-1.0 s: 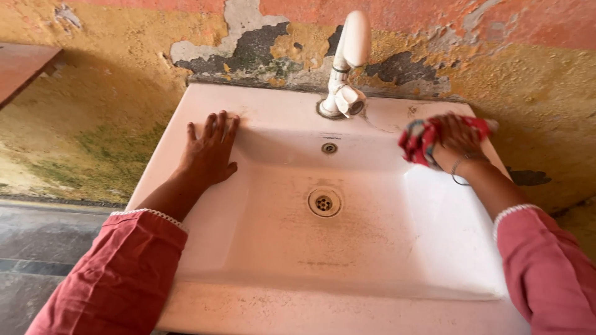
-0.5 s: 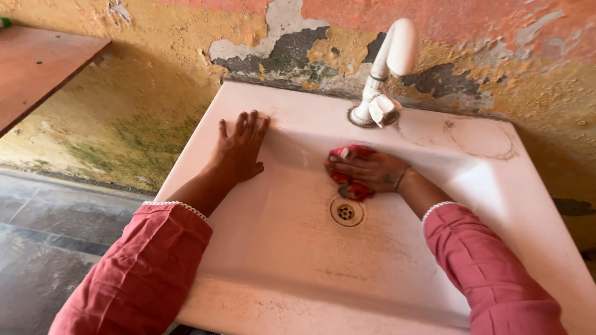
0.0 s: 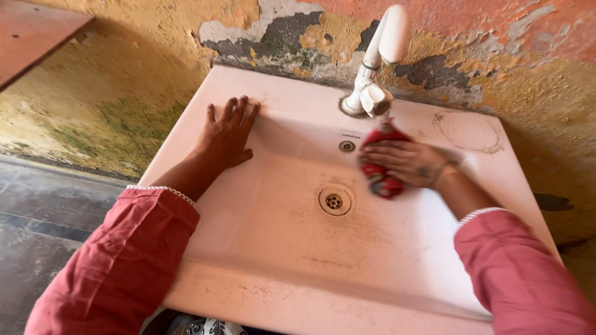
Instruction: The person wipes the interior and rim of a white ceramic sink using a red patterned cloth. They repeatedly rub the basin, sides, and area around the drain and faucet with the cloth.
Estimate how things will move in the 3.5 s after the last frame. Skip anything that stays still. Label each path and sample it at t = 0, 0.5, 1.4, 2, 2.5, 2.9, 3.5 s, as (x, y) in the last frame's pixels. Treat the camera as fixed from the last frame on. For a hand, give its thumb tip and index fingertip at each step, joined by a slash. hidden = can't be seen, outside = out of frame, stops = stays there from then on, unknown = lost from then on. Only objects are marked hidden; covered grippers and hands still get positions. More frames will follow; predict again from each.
red patterned cloth: (384, 161) (309, 151) (456, 115) (449, 124) (387, 126) (469, 122) (424, 125)
right hand: (398, 151)/(373, 149) (312, 163)/(291, 148) (433, 123)/(447, 106) (456, 123)/(470, 107) (392, 118)/(399, 101) (493, 129)/(505, 131) (436, 117)/(448, 119)

